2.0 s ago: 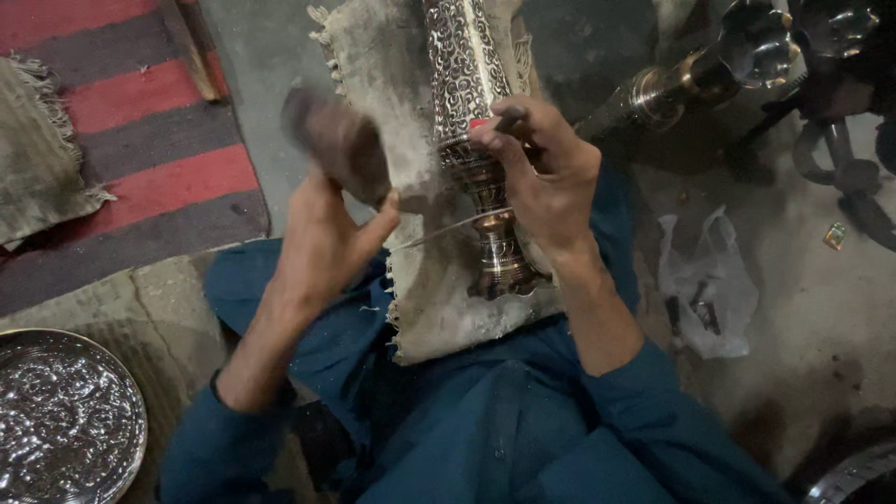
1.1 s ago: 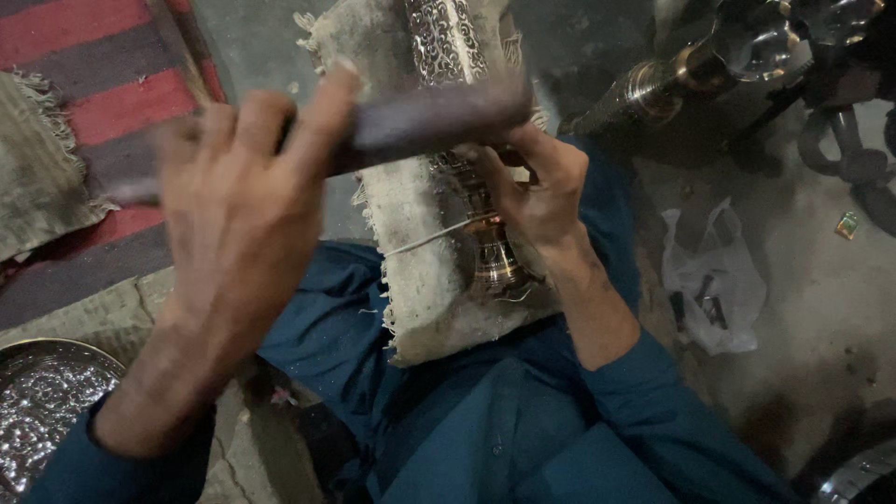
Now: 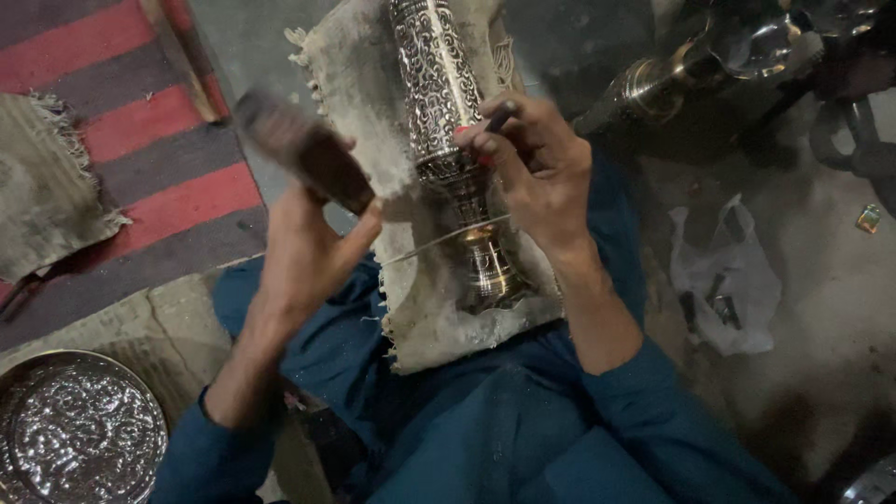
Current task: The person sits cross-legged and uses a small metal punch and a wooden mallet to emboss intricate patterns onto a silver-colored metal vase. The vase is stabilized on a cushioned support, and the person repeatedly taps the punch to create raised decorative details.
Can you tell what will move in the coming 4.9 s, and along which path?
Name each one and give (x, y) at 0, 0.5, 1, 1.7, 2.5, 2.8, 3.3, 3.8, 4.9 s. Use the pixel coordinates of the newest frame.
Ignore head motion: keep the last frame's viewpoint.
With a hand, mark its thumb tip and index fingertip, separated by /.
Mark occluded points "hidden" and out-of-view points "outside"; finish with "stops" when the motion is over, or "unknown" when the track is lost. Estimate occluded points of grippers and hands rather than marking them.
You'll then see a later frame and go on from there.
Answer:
dark wooden mallet: (314, 157) (311, 113) (284, 134) (247, 122) (234, 97) (307, 106) (316, 87) (286, 78) (288, 19)
left hand: (378, 205)/(343, 139) (313, 143)/(327, 58) (291, 127)/(329, 66) (290, 105)/(333, 59) (244, 96)/(314, 27) (301, 160)/(305, 29) (312, 123)/(368, 4) (280, 95)/(338, 31) (304, 52)/outside
right hand: (480, 136)/(486, 108) (471, 147)/(475, 121) (468, 150)/(473, 130) (472, 150)/(469, 135) (480, 132)/(479, 103) (489, 135)/(493, 99) (475, 141)/(484, 112) (477, 143)/(478, 120) (482, 128)/(487, 108)

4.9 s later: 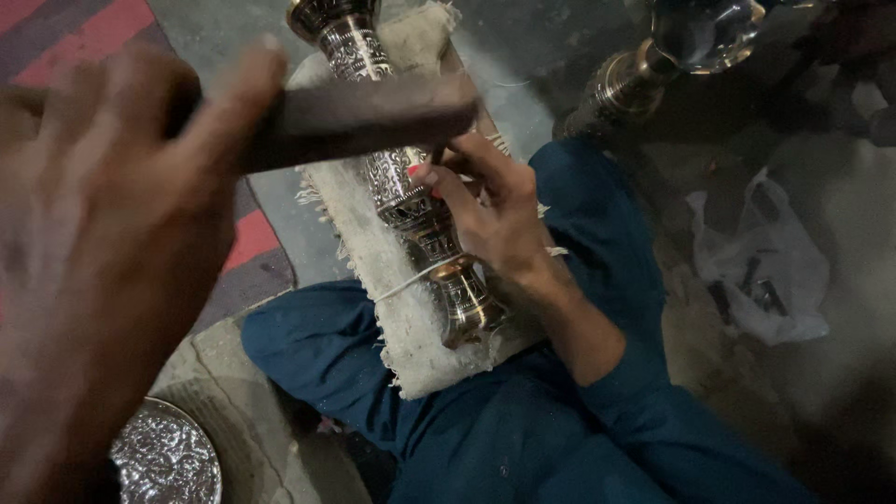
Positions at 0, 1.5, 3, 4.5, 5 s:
dark wooden mallet: (196, 140) (301, 129) (239, 135) (305, 273) (350, 300)
small metal punch with red band: (430, 161) (451, 166) (438, 174) (475, 172) (504, 174)
left hand: (225, 157)/(271, 61) (277, 166)/(314, 78) (268, 119)/(327, 69) (311, 304)/(301, 250) (381, 307)/(365, 261)
right hand: (429, 171)/(430, 152) (444, 177)/(450, 148) (441, 186)/(439, 161) (444, 200)/(456, 173) (354, 131)/(357, 114)

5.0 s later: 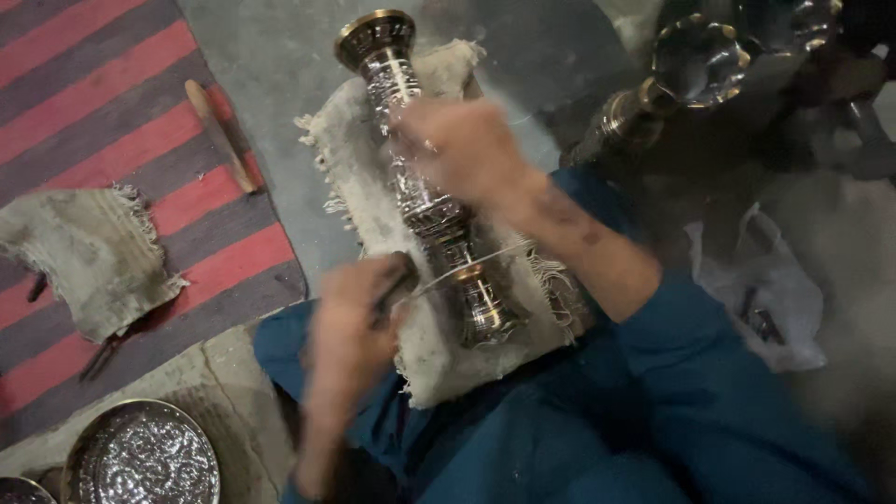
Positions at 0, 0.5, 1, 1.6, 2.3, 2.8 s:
dark wooden mallet: (375, 301) (350, 315) (346, 317) (305, 269) (260, 261) (271, 256)
small metal punch with red band: (522, 192) (548, 195) (454, 197) (439, 202) hidden hidden
left hand: (405, 308)/(394, 264) (518, 336)/(525, 326) (381, 304)/(356, 274) (318, 295)/(284, 233) (293, 232)/(307, 188) (288, 236)/(297, 196)
right hand: (392, 148)/(396, 133) (548, 197)/(543, 185) (448, 209)/(450, 188) (432, 214)/(437, 193) (443, 213)/(444, 190) (443, 209)/(443, 192)

